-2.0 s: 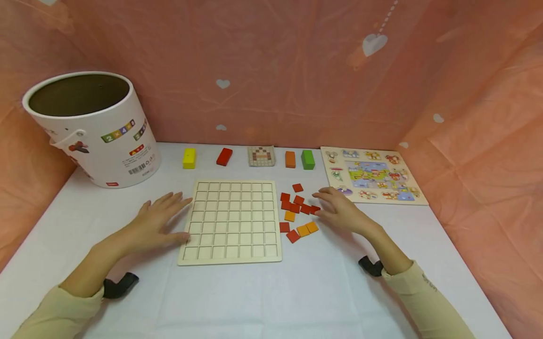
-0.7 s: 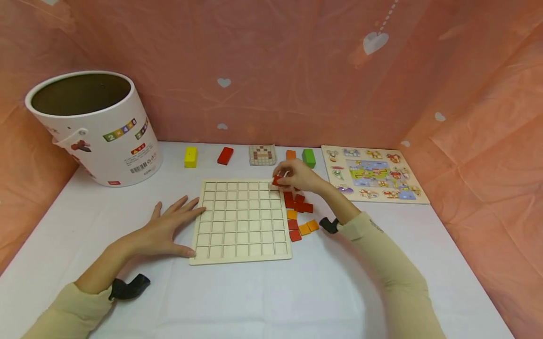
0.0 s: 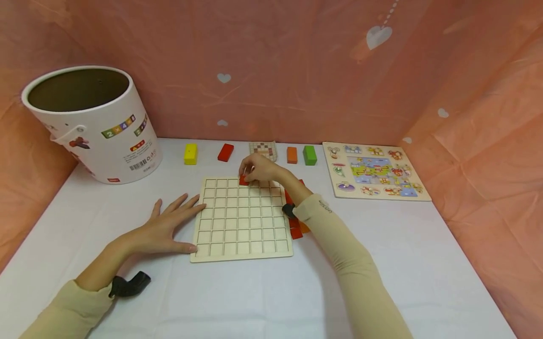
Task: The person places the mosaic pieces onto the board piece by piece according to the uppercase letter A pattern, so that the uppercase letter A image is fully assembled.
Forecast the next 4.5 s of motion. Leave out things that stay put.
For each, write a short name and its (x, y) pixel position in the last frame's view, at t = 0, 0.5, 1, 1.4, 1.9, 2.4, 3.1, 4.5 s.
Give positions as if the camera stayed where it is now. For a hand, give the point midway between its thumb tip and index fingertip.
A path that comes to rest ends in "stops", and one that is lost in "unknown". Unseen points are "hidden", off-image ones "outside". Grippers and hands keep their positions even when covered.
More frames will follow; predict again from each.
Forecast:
red square tile: (301, 182) (301, 182) (301, 182) (301, 182) (301, 182) (299, 184) (250, 180) (233, 192)
right hand: (239, 178) (240, 175) (239, 181) (241, 180) (288, 183) (296, 185) (246, 178) (252, 184)

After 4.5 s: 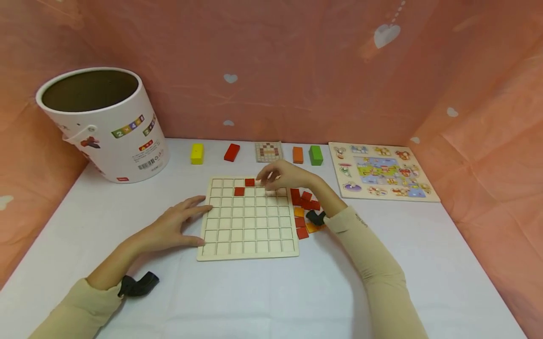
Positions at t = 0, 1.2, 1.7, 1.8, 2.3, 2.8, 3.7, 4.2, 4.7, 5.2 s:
red square tile: (306, 196) (306, 196) (306, 196) (306, 196) (306, 196) (307, 196) (261, 191) stops
right hand: (258, 184) (237, 209) (240, 206) (241, 206) (296, 195) (301, 195) (257, 188) (256, 189) (256, 190) (263, 198)

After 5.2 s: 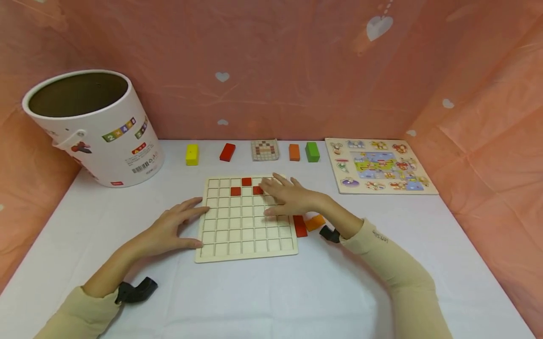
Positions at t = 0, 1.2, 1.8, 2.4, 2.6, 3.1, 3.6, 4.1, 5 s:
red square tile: hidden (315, 202) (239, 188) (224, 202) stops
red square tile: (293, 191) (293, 191) (293, 191) (293, 191) (293, 191) (293, 191) (293, 190) (291, 184) (226, 210)
right hand: (260, 197) (309, 201) (235, 189) (218, 199) (219, 199) (274, 180) (291, 190) (285, 184) (220, 207)

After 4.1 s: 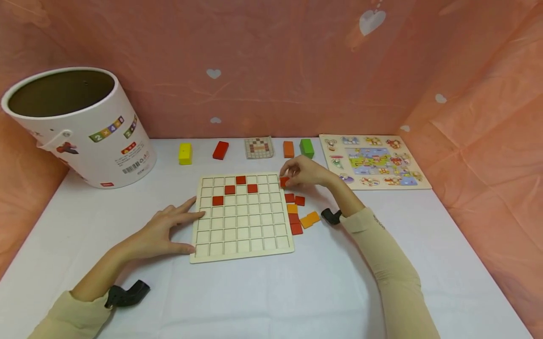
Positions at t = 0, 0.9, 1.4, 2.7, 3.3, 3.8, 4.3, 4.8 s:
red square tile: (285, 182) (220, 210) stops
red square tile: (300, 201) (300, 201) (300, 201) (300, 201) (300, 201) (302, 203) (268, 197) (218, 220)
right hand: (279, 182) (214, 207) (217, 218) (227, 210) (295, 198) (298, 204) (263, 196) (216, 217)

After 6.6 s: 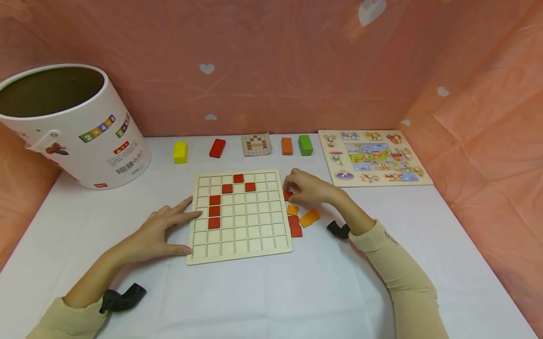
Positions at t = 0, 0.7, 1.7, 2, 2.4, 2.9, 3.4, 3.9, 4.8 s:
red square tile: (288, 196) (272, 192) (261, 196) stops
red square tile: (294, 220) (294, 220) hidden hidden (294, 222) (296, 224) (290, 215) (266, 205) (263, 206)
right hand: (284, 197) (267, 191) (257, 212) (270, 204) (291, 222) (292, 230) (284, 214) (263, 204) unknown

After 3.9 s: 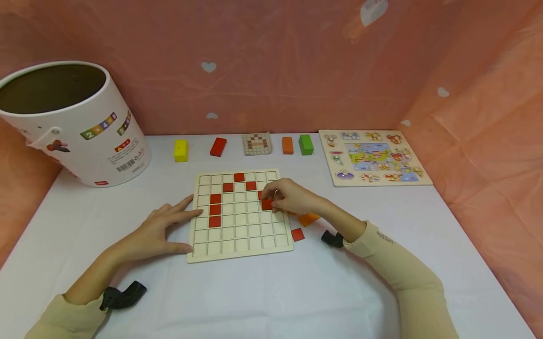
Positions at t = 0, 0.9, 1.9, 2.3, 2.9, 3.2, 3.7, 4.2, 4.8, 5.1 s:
red square tile: (298, 234) hidden (299, 236) (301, 236) (271, 214) (269, 216) stops
orange square tile: (314, 217) hidden hidden hidden hidden hidden hidden hidden (315, 214) (296, 198)

